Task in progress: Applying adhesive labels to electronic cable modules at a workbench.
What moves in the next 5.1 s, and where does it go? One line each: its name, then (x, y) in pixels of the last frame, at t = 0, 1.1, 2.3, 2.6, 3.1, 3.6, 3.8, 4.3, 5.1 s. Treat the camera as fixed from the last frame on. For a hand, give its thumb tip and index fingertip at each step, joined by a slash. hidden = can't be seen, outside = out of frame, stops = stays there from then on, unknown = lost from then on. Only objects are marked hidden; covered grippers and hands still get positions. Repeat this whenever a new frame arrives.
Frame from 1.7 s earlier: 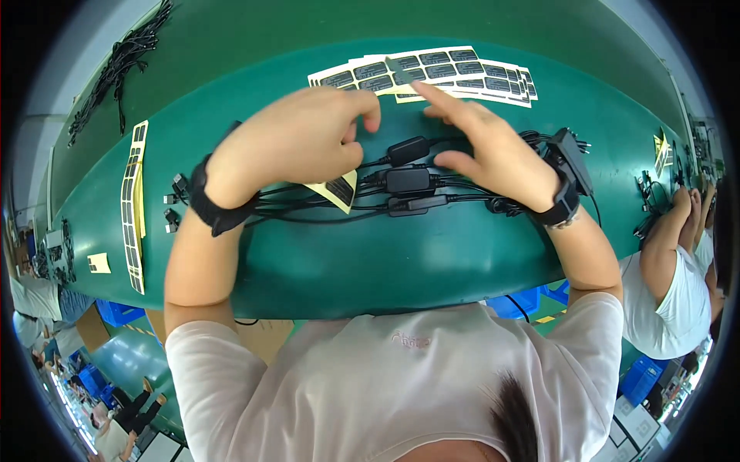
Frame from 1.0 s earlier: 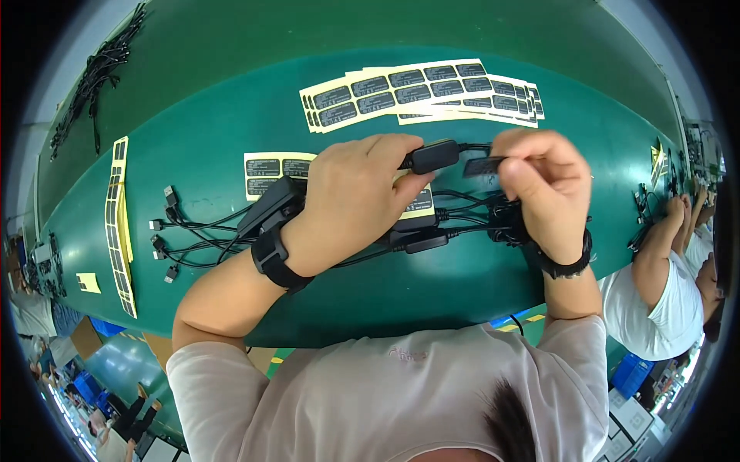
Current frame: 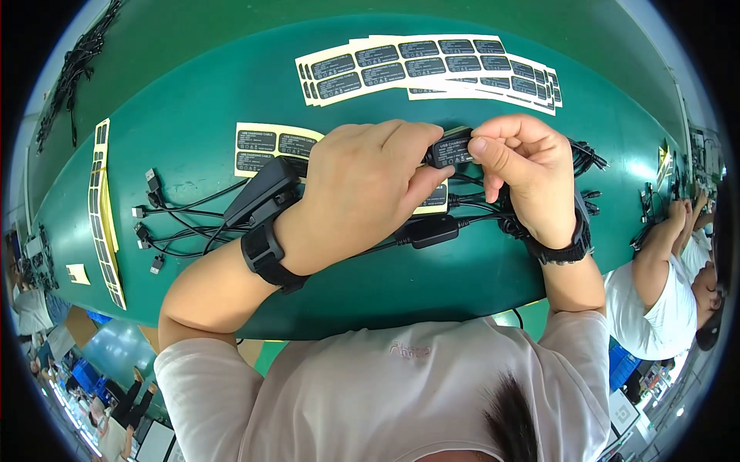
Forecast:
black USB cable with inline module: (449, 147) (449, 146) (451, 145) (455, 147) (464, 99) stops
black USB cable with inline module: hidden hidden hidden hidden (415, 202) hidden hidden hidden (438, 164)
short yellow sheet of black labels: (298, 148) (298, 148) (298, 148) (298, 148) (298, 148) (405, 181) (418, 162) (420, 198) (372, 222)
black adhesive label: hidden hidden hidden hidden hidden hidden hidden (453, 188) (474, 103)
left hand: (440, 173)/(433, 137) (440, 172)/(436, 135) (439, 170)/(431, 133) (435, 169)/(432, 134) (363, 98)/(368, 67) (451, 140)/(449, 109) (455, 165)/(466, 129) (450, 178)/(429, 177) (406, 213)/(416, 175)

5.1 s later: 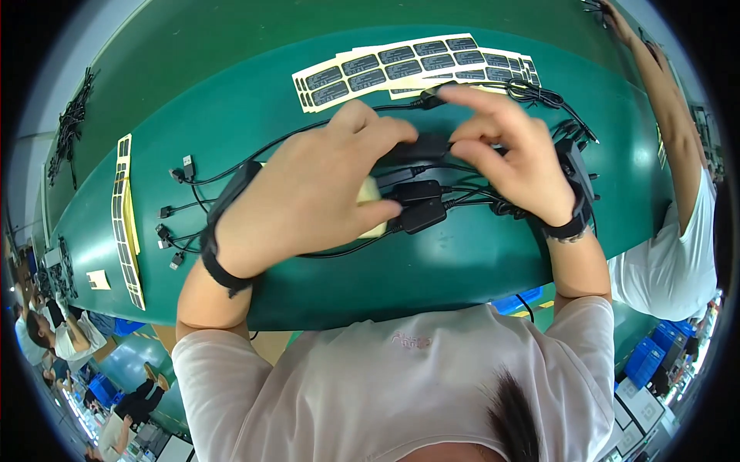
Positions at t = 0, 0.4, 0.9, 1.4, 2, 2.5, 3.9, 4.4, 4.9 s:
black USB cable with inline module: (421, 147) (443, 139) (430, 138) (431, 153) (429, 148) (428, 148) (437, 143) (454, 96) (448, 99)
short yellow sheet of black labels: (368, 202) (290, 157) (290, 157) (290, 157) (290, 157) (290, 157) (290, 157) (290, 157) (395, 160)
black adhesive label: (439, 88) (475, 41) (484, 38) (431, 158) (429, 151) hidden (434, 143) hidden hidden
left hand: (392, 185)/(396, 150) (426, 166)/(414, 137) (411, 168)/(415, 130) (410, 178)/(410, 142) (411, 169)/(411, 141) (417, 173)/(412, 142) (420, 164)/(418, 132) (361, 114)/(357, 99) (415, 115)/(404, 93)
right hand: (461, 155)/(442, 94) (477, 135)/(483, 60) (481, 135)/(482, 80) (447, 149)/(450, 142) (444, 139)/(446, 132) unknown

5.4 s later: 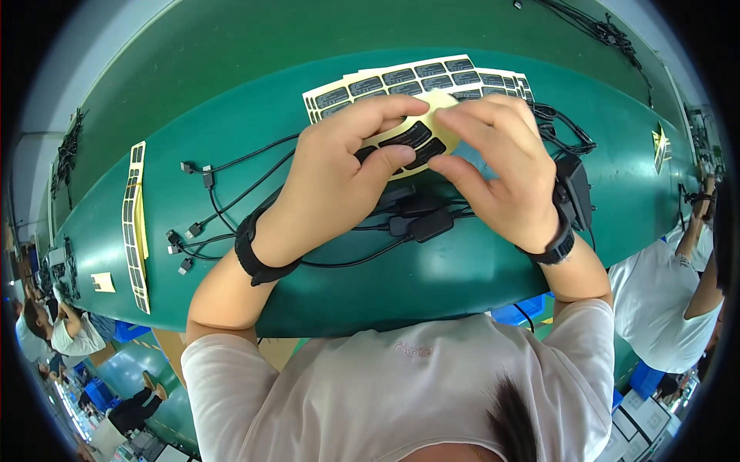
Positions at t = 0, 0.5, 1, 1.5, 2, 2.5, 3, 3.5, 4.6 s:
black USB cable with inline module: (398, 192) (398, 192) (398, 192) (398, 192) (425, 171) (443, 177) (439, 184) (441, 166) hidden
short yellow sheet of black labels: (401, 144) (405, 170) (409, 179) (321, 241) (367, 244) (362, 242) (428, 228) (400, 254) hidden
black adhesive label: hidden (421, 150) (423, 163) (436, 150) (447, 139) (480, 132) (450, 59) (445, 169) (445, 168)
left hand: (407, 152)/(418, 106) (422, 154)/(403, 156) (423, 145)/(401, 165) (338, 243)/(325, 221) (402, 235)/(391, 223) (413, 200)/(416, 208) (429, 233)/(422, 221) (437, 222)/(427, 217) unknown
right hand: (452, 138)/(451, 108) (439, 155)/(438, 132) (447, 152)/(450, 138) (467, 181)/(445, 136) (461, 171)/(443, 159) (465, 180)/(476, 137) (462, 170)/(456, 93) (465, 163)/(468, 158) (464, 162)/(466, 155)

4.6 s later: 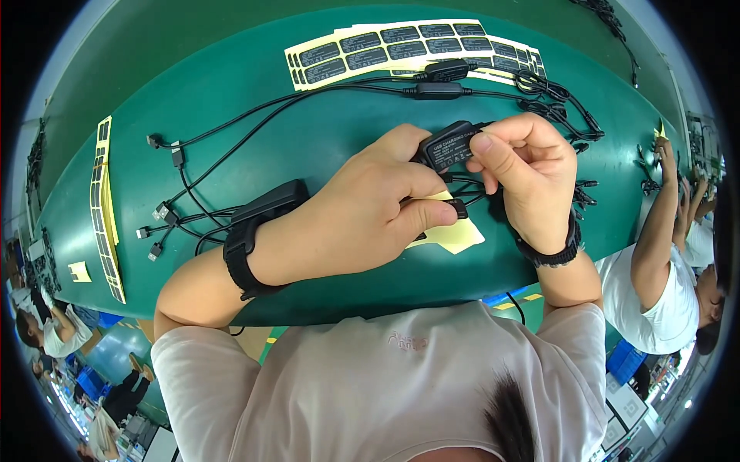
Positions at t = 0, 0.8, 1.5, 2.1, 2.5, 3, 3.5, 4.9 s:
black USB cable with inline module: hidden (446, 145) (451, 145) (445, 143) (446, 141) (460, 152) (452, 150) hidden
short yellow sheet of black labels: hidden (431, 234) (429, 232) (428, 232) (397, 242) (384, 259) (412, 244) hidden
right hand: (476, 143)/(477, 135) (468, 143)/(476, 138) (490, 126)/(502, 123) (473, 152)/(476, 127) (476, 151)/(480, 141) (508, 133)/(512, 133) (483, 145)/(480, 130) (474, 142)/(474, 128)

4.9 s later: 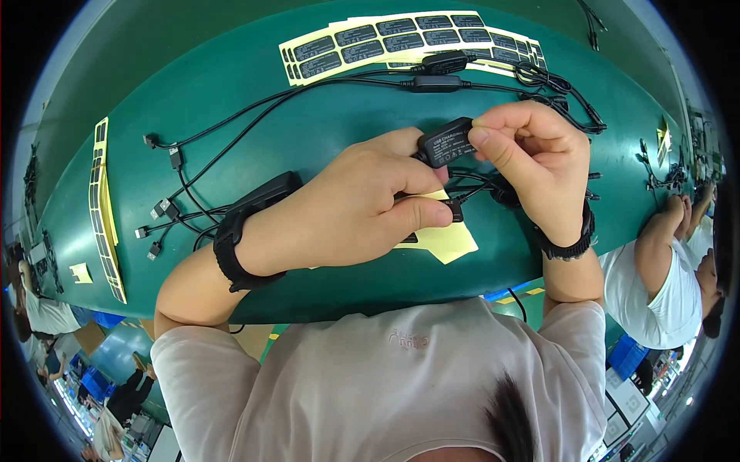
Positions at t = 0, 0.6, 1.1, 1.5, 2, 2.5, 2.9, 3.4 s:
black USB cable with inline module: hidden (448, 142) (451, 148) (443, 141) (607, 64) (459, 64) stops
short yellow sheet of black labels: hidden (415, 237) (413, 238) (383, 247) (199, 206) (296, 182) (389, 223) (391, 222)
black adhesive label: (451, 143) (449, 144) (452, 151) (444, 143) (607, 64) (459, 64) stops
right hand: (475, 139)/(475, 124) (489, 129)/(490, 113) (458, 138)/(470, 93) (552, 142)/(547, 131) (661, 116)/(664, 112) (535, 120)/(541, 84) (428, 195)/(432, 152) (448, 156)/(449, 134)

